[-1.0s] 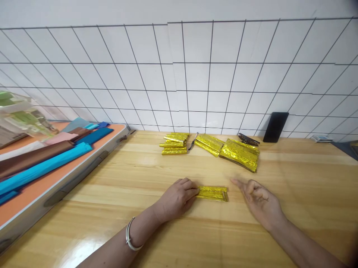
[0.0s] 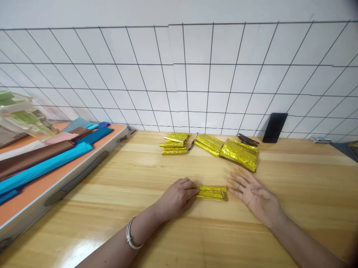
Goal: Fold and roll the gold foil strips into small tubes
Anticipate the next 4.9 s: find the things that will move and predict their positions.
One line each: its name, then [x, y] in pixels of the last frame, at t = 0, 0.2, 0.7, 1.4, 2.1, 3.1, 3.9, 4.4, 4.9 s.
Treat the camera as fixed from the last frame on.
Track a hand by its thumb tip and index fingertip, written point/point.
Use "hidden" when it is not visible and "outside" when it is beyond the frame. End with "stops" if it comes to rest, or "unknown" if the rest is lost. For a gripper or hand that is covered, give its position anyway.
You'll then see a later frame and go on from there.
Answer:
left hand: [195, 196]/[202, 194] [196, 196]/[202, 194] [196, 196]/[202, 194] [195, 196]/[202, 193] [195, 197]/[201, 194] [195, 200]/[201, 193] [192, 198]/[195, 196] [192, 193]/[193, 198] [191, 191]/[192, 196]
right hand: [254, 185]/[243, 169] [253, 187]/[248, 185] [254, 187]/[251, 189] [249, 188]/[244, 186] [227, 203]/[221, 203] [228, 201]/[221, 199] [229, 201]/[224, 201] [227, 198]/[225, 201] [227, 193]/[226, 196]

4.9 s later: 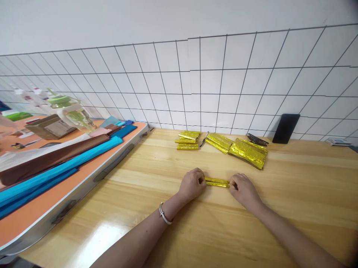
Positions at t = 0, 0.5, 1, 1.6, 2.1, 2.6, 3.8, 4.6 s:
left hand: [202, 180]/[203, 184] [202, 179]/[201, 181] [203, 179]/[201, 181] [202, 179]/[202, 181] [202, 179]/[205, 177] [206, 176]/[209, 176] stops

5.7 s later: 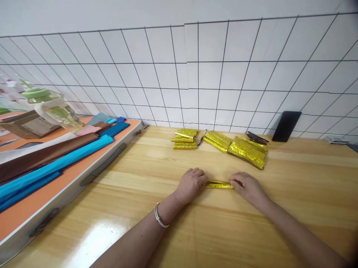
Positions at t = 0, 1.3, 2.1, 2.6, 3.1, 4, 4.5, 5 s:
left hand: [207, 181]/[206, 184] [205, 185]/[208, 187] [198, 189]/[202, 185] [202, 188]/[201, 190] [201, 186]/[201, 189] [202, 185]/[206, 187] [204, 198]/[209, 190] [207, 205]/[210, 188]
right hand: [233, 182]/[231, 183] [230, 187]/[227, 192] [233, 200]/[231, 195] [234, 195]/[232, 199] [233, 193]/[234, 197] [233, 192]/[228, 189] [234, 196]/[227, 191] [241, 203]/[227, 192]

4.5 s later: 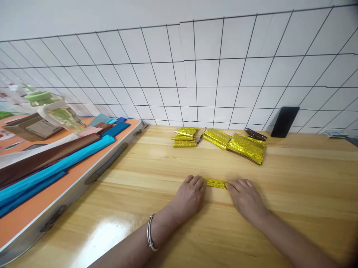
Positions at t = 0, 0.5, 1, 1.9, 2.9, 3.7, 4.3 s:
folded gold foil strip: [215, 183] [216, 184] [218, 177] [216, 177] [212, 176] [214, 176] [215, 178]
left hand: [204, 192]/[208, 185] [207, 199]/[209, 183] [217, 197]/[215, 177] unknown
right hand: [233, 190]/[226, 186] [240, 197]/[226, 187] [236, 187]/[225, 178] [203, 188]/[203, 170] [217, 192]/[214, 172] [222, 184]/[219, 172] [229, 181]/[220, 174]

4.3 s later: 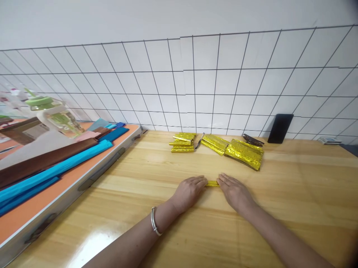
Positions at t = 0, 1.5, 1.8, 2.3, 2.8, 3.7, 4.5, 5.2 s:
folded gold foil strip: [212, 184] [211, 200] [217, 196] [229, 200] [233, 203] [230, 196] [236, 198] [236, 198]
left hand: [205, 189]/[209, 183] [214, 201]/[218, 207] [219, 199]/[220, 206] [231, 202]/[234, 214] [236, 208]/[238, 217] [235, 207]/[236, 216] [238, 212]/[239, 226] [237, 214]/[240, 225]
right hand: [226, 187]/[217, 180] [230, 191]/[221, 180] [226, 184]/[219, 179] [237, 179]/[225, 183] [236, 181]/[227, 183] [227, 187]/[219, 190] [241, 175]/[232, 177] [242, 174]/[232, 175]

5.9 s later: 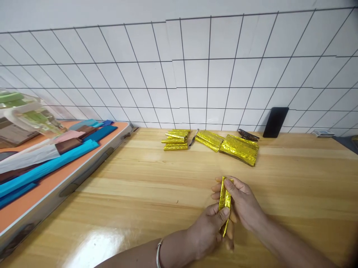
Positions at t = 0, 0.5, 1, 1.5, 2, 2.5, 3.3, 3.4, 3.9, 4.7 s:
folded gold foil strip: [225, 205] [228, 204] [220, 194] [228, 199] [220, 195] [224, 196] [229, 198] [230, 198] [228, 201] [218, 195]
left hand: [228, 208]/[235, 221] [231, 212]/[236, 227] [225, 207]/[230, 215] [230, 214]/[235, 225] [222, 208]/[229, 212] [232, 210]/[236, 228] [233, 221]/[232, 245] [235, 224]/[233, 244] [234, 231]/[229, 241] [213, 187]/[212, 189]
right hand: [226, 180]/[219, 181] [228, 180]/[221, 181] [218, 188]/[214, 185] [231, 172]/[224, 176] [218, 184]/[213, 189] [223, 181]/[219, 182] [232, 173]/[224, 177] [233, 172]/[225, 176] [234, 175]/[224, 177] [217, 190]/[218, 174]

